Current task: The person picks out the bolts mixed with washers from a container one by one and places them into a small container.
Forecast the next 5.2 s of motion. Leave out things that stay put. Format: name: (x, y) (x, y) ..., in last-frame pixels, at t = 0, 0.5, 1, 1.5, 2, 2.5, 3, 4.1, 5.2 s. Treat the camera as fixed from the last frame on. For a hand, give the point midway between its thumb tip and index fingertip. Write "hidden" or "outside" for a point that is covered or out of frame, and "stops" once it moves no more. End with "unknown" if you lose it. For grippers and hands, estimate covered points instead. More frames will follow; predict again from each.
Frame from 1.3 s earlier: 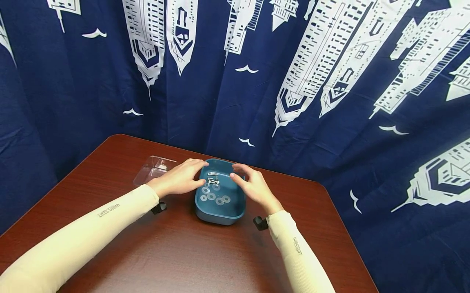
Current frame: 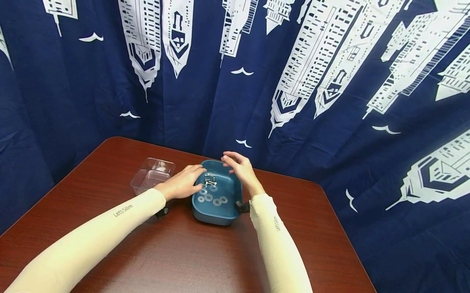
right hand: (228, 155) (224, 158) (221, 162) (221, 167) (221, 173) (220, 179) (220, 181) (219, 181) (219, 175)

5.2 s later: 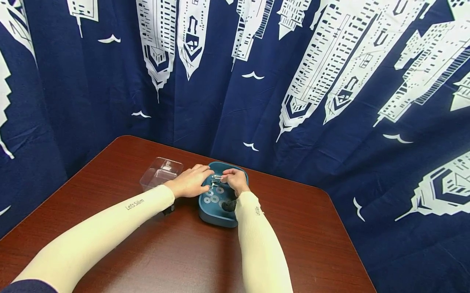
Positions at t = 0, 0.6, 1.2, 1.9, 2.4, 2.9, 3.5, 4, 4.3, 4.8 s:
silver bolt: (218, 177) (220, 171) (215, 165) (207, 162) (201, 160) (194, 160) (186, 160) (183, 161) (180, 162) (177, 165)
left hand: (217, 180) (218, 176) (210, 169) (194, 163) (178, 161) (165, 161) (162, 164) (165, 167) stops
right hand: (227, 176) (229, 170) (224, 164) (214, 160) (208, 159) (202, 158) (195, 158) (193, 159) (190, 161) (186, 163)

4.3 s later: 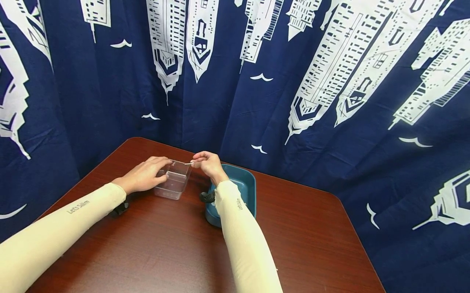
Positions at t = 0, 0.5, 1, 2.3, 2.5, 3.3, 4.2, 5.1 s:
silver bolt: (188, 164) (184, 167) hidden (174, 186) (174, 186) hidden hidden hidden
left hand: (175, 168) (174, 168) (175, 169) (175, 169) (175, 169) (181, 167) (202, 168) (220, 175)
right hand: (197, 162) (193, 164) (192, 164) (206, 162) (210, 162) (223, 164) (232, 168) (235, 174)

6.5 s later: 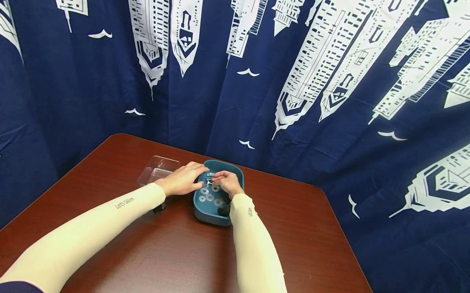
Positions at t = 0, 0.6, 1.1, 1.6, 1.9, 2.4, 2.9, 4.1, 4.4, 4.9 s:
silver bolt: hidden (210, 182) (210, 182) (210, 182) (211, 182) (211, 181) (212, 179) (213, 168) (209, 166) (204, 163)
left hand: (211, 177) (211, 176) (211, 177) (211, 177) (211, 177) (211, 177) (212, 177) (207, 172) (201, 169) (190, 166)
right hand: (218, 180) (215, 183) (216, 183) (216, 183) (216, 183) (217, 182) (219, 179) (220, 168) (215, 165) (210, 163)

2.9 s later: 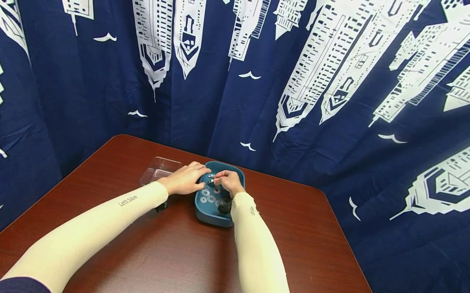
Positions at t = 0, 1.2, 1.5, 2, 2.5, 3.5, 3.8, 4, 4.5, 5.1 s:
silver bolt: (214, 180) (214, 169) (210, 167) (205, 164) (204, 164) (194, 161) (190, 160) (186, 161) (178, 161) (179, 163)
left hand: (213, 178) (209, 173) (203, 170) (191, 167) (176, 165) (160, 166) (160, 167) (160, 168) (162, 168) (167, 169)
right hand: (220, 180) (221, 169) (217, 167) (211, 164) (211, 165) (200, 161) (196, 160) (193, 160) (184, 161) (185, 163)

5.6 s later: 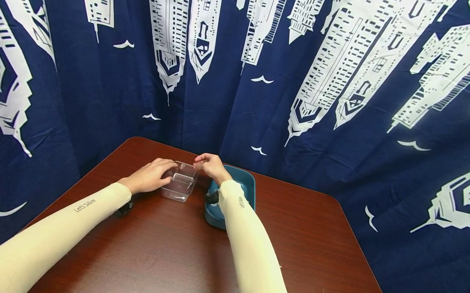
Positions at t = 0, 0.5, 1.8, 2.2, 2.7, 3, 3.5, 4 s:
left hand: (179, 171) (180, 170) (216, 173) (221, 176) (224, 180) stops
right hand: (200, 165) (210, 165) (230, 170) (232, 172) (232, 174) (232, 176) (230, 182) (229, 184)

